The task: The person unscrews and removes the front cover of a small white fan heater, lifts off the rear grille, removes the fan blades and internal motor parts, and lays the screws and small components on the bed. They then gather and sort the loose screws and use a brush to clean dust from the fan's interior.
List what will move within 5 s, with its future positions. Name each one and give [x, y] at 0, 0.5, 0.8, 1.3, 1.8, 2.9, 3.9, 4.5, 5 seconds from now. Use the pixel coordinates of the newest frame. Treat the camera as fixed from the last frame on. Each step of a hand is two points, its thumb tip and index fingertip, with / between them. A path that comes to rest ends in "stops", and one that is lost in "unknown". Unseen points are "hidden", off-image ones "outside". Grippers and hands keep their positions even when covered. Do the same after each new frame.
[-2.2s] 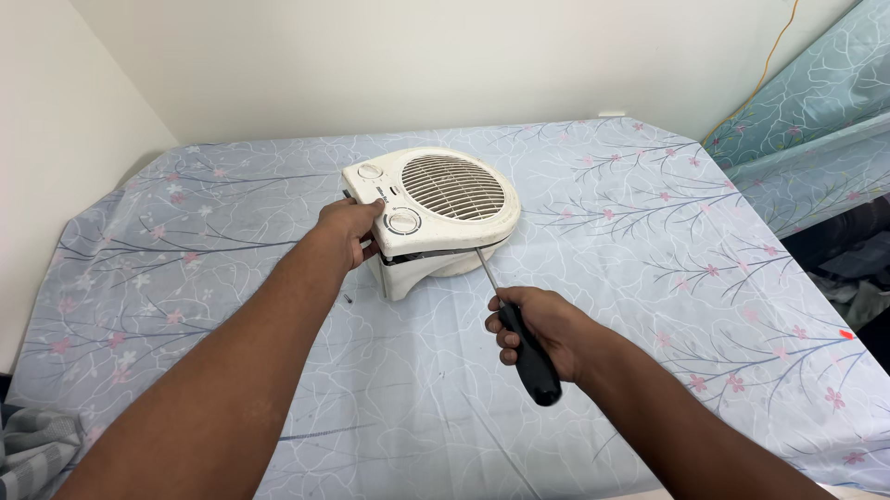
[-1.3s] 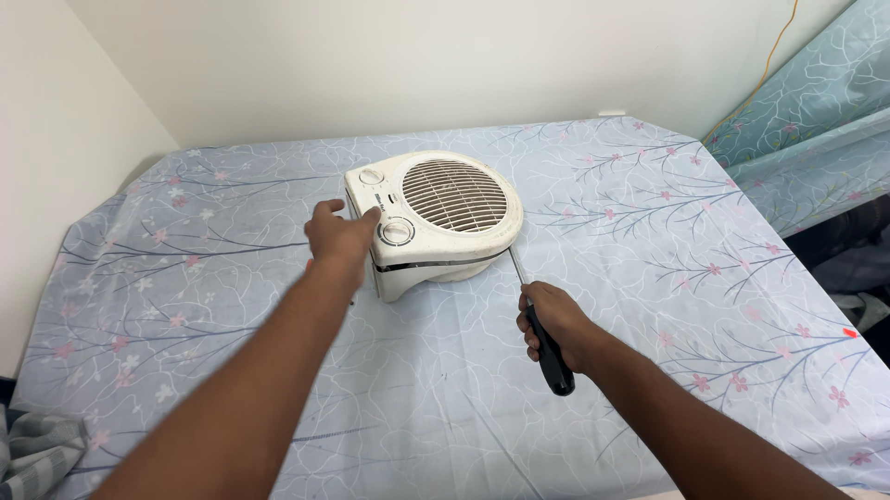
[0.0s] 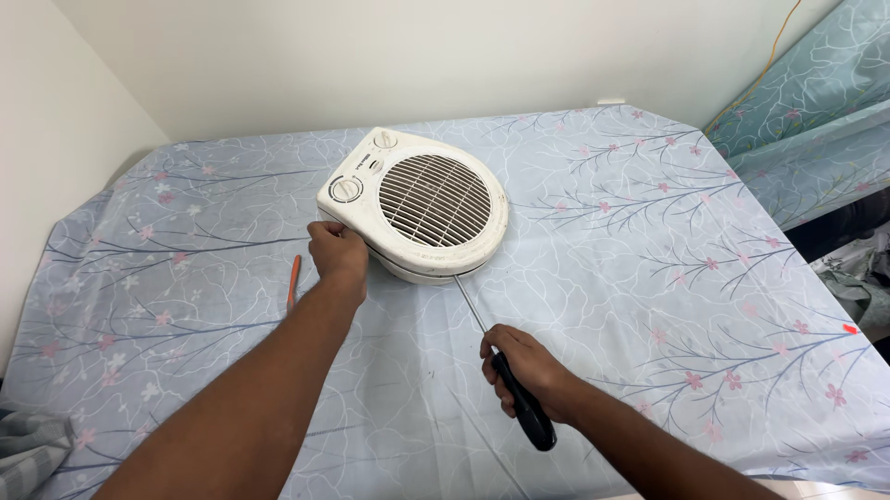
white fan heater body: [417, 264] [408, 252] [418, 257] [423, 255] [423, 254] [417, 259] [423, 215] stops
white heater cover with grille: [420, 199] [420, 196] [423, 195] [424, 188] [420, 183] [421, 177] [456, 125] [439, 101] [451, 87]
black-handled screwdriver: [503, 368] [481, 370] [474, 370] [494, 370] [537, 356] [499, 351] stops
left hand: [350, 233]/[341, 232] [408, 260]/[413, 275] [424, 248]/[414, 264] [411, 227]/[402, 246] [393, 223]/[388, 246] [400, 217]/[406, 232] [395, 244]/[360, 251] [402, 258]/[378, 247] [383, 254]/[369, 235]
right hand: [492, 339]/[487, 359] [465, 333]/[465, 353] [463, 340]/[457, 350] [483, 339]/[472, 340] [528, 348]/[520, 349] [446, 264]/[437, 202] [510, 166]/[520, 137] [499, 95]/[499, 64] [504, 58]/[496, 32]

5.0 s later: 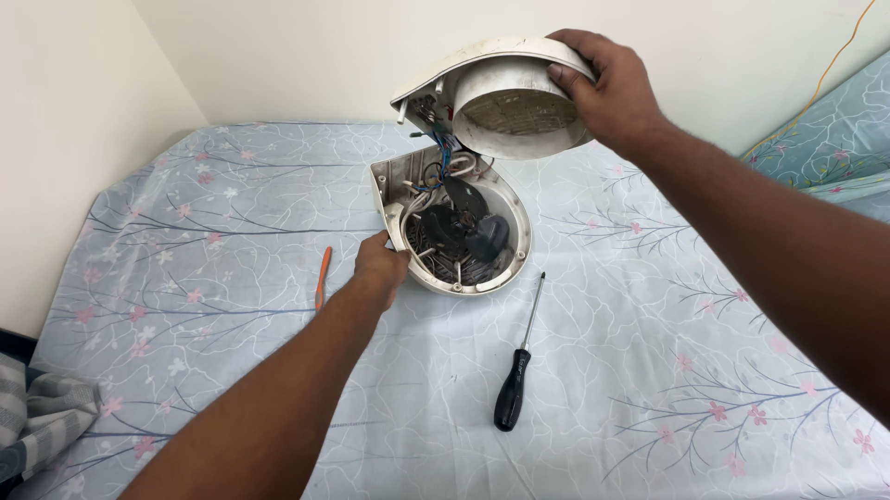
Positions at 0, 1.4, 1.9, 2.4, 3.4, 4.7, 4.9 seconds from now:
white fan heater body: [455, 222] [462, 239] [462, 242] [457, 249] [455, 245] [452, 230] [452, 228]
white heater cover with grille: [498, 94] hidden hidden [511, 113] [549, 169] [522, 142] [522, 142]
left hand: [407, 254]/[395, 233] [399, 254]/[399, 232] [395, 253]/[395, 230] [385, 240]/[390, 220] [382, 232]/[389, 215] [403, 277]/[389, 278] [397, 284]/[390, 288]

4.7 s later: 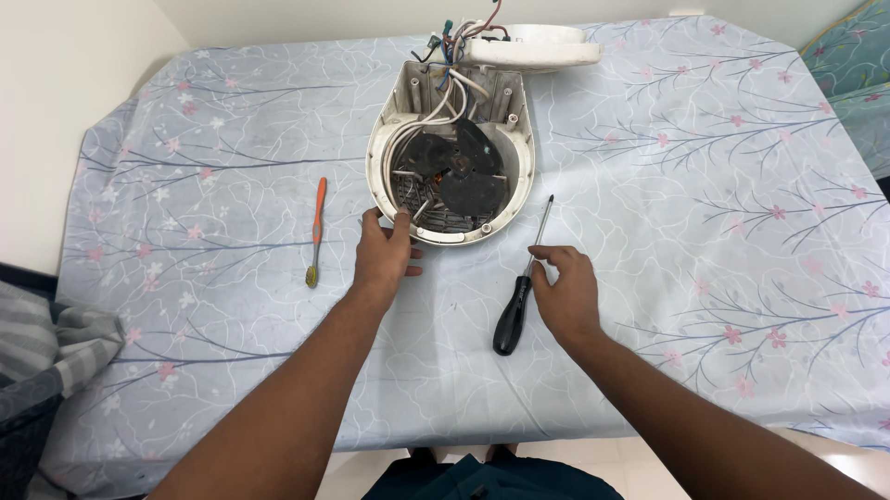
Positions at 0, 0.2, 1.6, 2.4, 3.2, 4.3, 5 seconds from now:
white fan heater body: [452, 156] [452, 154] [441, 140] [451, 147] [454, 156] stops
black-handled screwdriver: [523, 283] [523, 284] [598, 260] stops
small dark screw: hidden hidden [463, 234] [472, 242] [428, 244] [370, 228] [375, 233]
left hand: [404, 210]/[393, 211] [399, 217]/[395, 221] [406, 198]/[411, 198] [431, 218]/[431, 213] [430, 244]/[443, 251] [367, 228]/[366, 231] [376, 162]/[373, 169]
right hand: [536, 267]/[532, 252] [514, 282]/[515, 258] [579, 258]/[606, 239] [491, 271]/[481, 263] [434, 250]/[437, 241] [486, 257]/[490, 237] [524, 216]/[526, 205]

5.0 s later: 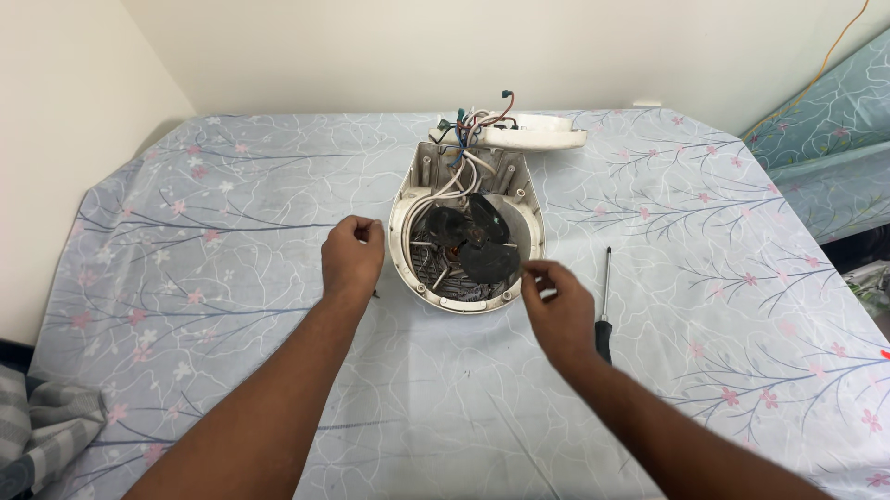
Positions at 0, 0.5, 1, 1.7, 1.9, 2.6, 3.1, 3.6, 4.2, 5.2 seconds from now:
black three-blade fan: [473, 236] [459, 228] [462, 233] [470, 236] [474, 236] [466, 233] [467, 237] [469, 226] [471, 214] [482, 202]
left hand: [379, 224]/[375, 230] [397, 229]/[396, 231] [405, 234]/[404, 235] [448, 234]/[420, 218] [441, 241]/[419, 219] [430, 244]/[418, 234] [433, 251]/[419, 244] [429, 239]/[416, 226] [422, 222]/[415, 216] [436, 246]/[440, 238]
right hand: [524, 278]/[525, 267] [467, 241]/[474, 220] [459, 265]/[456, 243] [505, 247]/[514, 235] [504, 252]/[506, 239] [502, 240]/[498, 231] [502, 244]/[497, 237] [507, 236]/[503, 221] [513, 224]/[512, 205] [529, 207]/[529, 209]

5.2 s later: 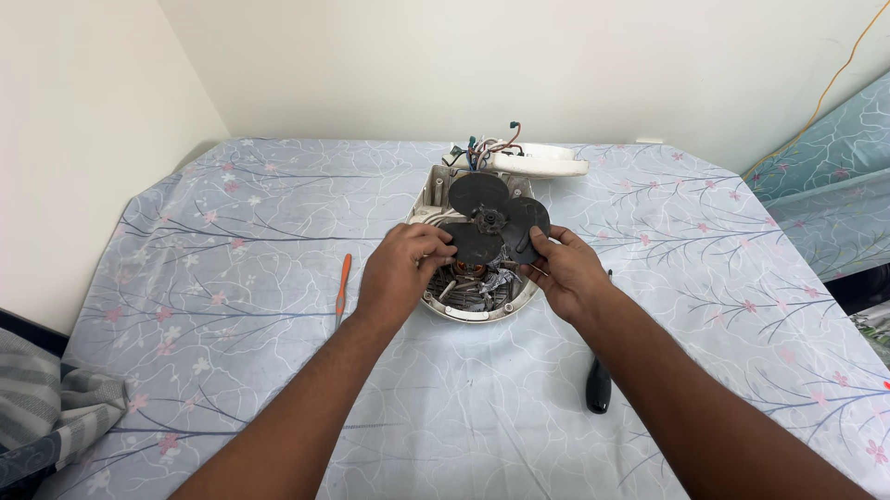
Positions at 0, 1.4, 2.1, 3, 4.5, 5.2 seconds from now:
white fan heater body: [476, 250] [476, 250] [476, 250] [476, 250] [480, 269] [479, 268]
black three-blade fan: [491, 221] [414, 264] [279, 280] [272, 287] stops
left hand: [445, 261]/[450, 254] [365, 274]/[372, 275] [280, 316]/[276, 317] [348, 318]/[323, 318] [392, 311]/[388, 302] [347, 300]/[358, 289]
right hand: [535, 229]/[535, 232] [496, 313]/[491, 293] [464, 356]/[465, 338] [456, 331]/[455, 293] [471, 369]/[453, 337] [461, 366]/[451, 335]

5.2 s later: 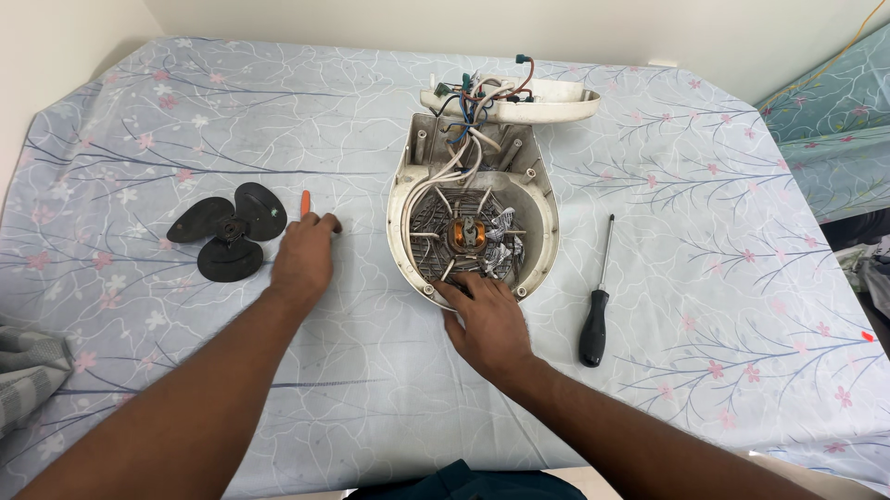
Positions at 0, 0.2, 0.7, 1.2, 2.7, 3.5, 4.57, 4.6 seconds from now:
crumpled silver foil scrap: [503, 219] [503, 219] [496, 212] [490, 207] [327, 187] [348, 196] [339, 197] [339, 197]
crumpled silver foil scrap: [498, 253] [498, 253] [498, 253] [498, 253] [357, 188] stops
left hand: [322, 241]/[334, 228] [318, 244]/[324, 227] [358, 229]/[358, 219] [383, 218]/[381, 206] [337, 203]/[323, 189] [351, 193]/[354, 182] [419, 215]/[415, 217] [420, 215]/[416, 216]
right hand: [446, 314]/[436, 282] [458, 276]/[463, 256] [496, 232]/[492, 219] [503, 211]/[503, 199] [370, 193]/[372, 186] [520, 213]/[517, 201] [498, 246]/[504, 240] [499, 242]/[504, 237]

